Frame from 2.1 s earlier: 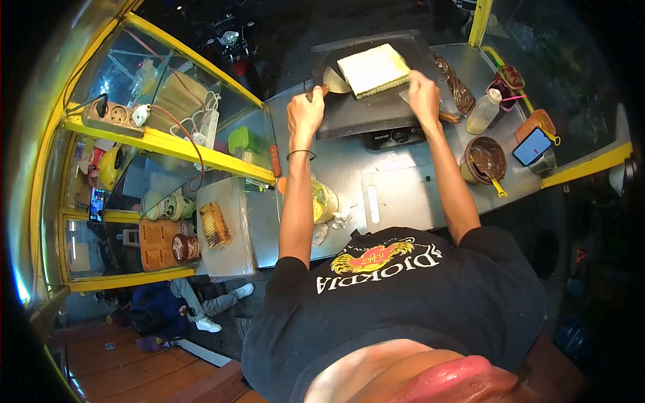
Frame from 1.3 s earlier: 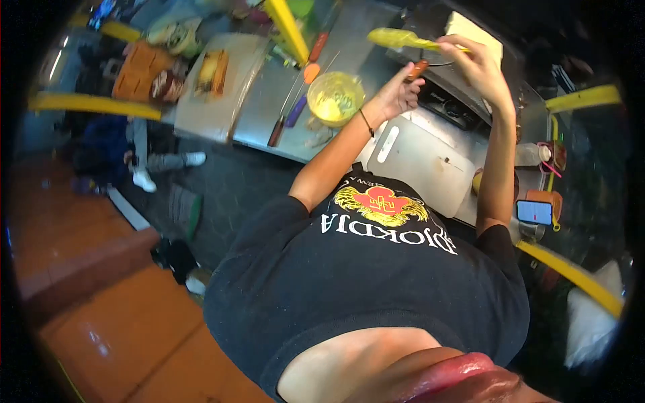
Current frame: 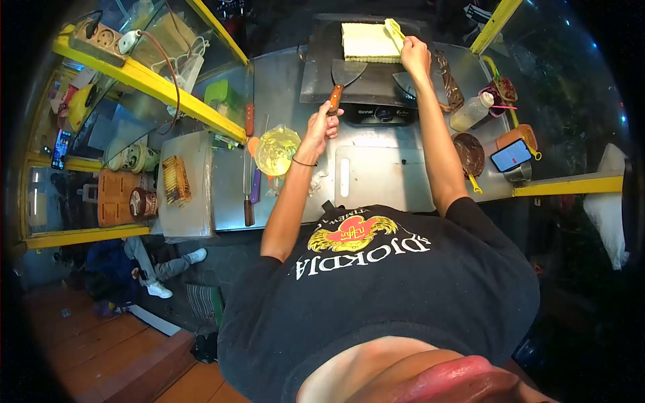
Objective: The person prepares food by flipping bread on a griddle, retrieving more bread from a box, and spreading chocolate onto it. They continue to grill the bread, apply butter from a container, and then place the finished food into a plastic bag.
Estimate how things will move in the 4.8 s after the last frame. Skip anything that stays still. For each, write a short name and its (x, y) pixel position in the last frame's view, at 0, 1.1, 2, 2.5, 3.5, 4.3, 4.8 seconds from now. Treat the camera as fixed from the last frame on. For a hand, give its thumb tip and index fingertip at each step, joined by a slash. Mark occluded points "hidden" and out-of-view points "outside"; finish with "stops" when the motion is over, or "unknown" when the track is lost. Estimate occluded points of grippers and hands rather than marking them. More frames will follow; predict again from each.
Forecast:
metal scraper with orange wooden handle: (341, 84) (322, 54) (332, 58) (324, 76) hidden (368, 99) (368, 99)
yellow butter spatula: (397, 35) (339, 48) (369, 51) (402, 51) (295, 138) (292, 147) (292, 147)
left hand: (326, 99)/(337, 109) (321, 57)/(321, 75) (335, 68)/(327, 79) (319, 91)/(320, 111) (362, 166)/(373, 170) (135, 65)/(137, 58) (144, 44)/(142, 39)
right hand: (407, 35)/(404, 36) (355, 52)/(354, 52) (390, 47)/(390, 48) (420, 51)/(420, 54) (285, 130)/(283, 122) (242, 228)/(243, 221) (311, 278)/(308, 276)

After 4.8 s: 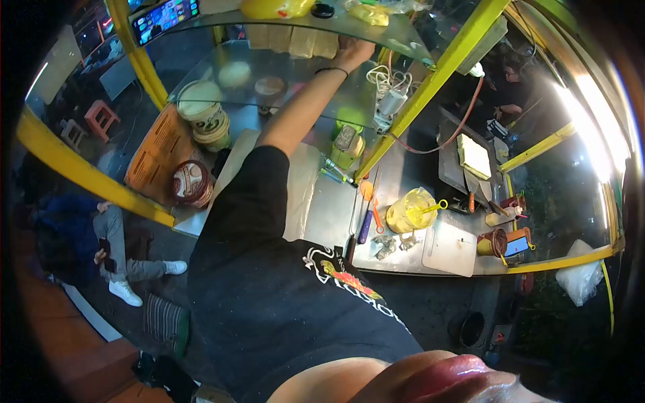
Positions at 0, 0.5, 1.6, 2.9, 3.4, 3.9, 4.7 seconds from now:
split white bread loaf: hidden hidden (516, 265) (502, 267) hidden hidden hidden
clear plastic bread wrapper: hidden hidden (487, 248) (569, 313) (582, 332) hidden hidden
left hand: (378, 33)/(370, 24) (367, 65)/(358, 53) (485, 256)/(484, 238) (452, 236)/(444, 233) (592, 298)/(593, 299) (590, 273)/(591, 270) (592, 271)/(592, 268)
right hand: (374, 322)/(367, 321) (400, 305)/(395, 300) (490, 257)/(486, 250) (570, 324)/(572, 311) (578, 337)/(584, 331) (587, 286)/(587, 284) (579, 244)/(579, 240)

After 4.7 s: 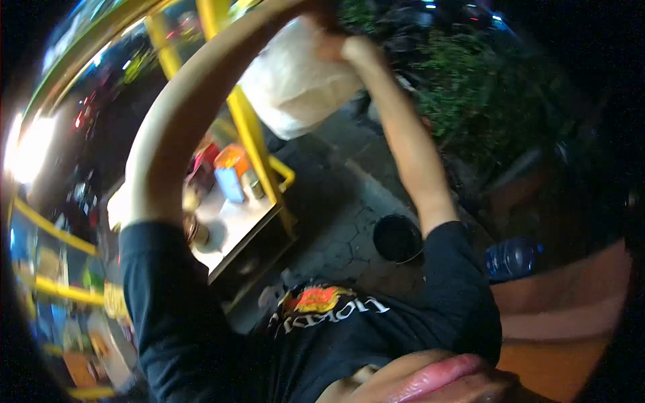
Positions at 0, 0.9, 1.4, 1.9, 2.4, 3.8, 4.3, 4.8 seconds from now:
split white bread loaf: hidden (152, 297) (210, 258) (226, 271) (233, 271) (227, 273) stops
yellow chocolate-coated spatula: (188, 239) (188, 239) (278, 178) (309, 194) (321, 199) (245, 275) (260, 290) (262, 283)

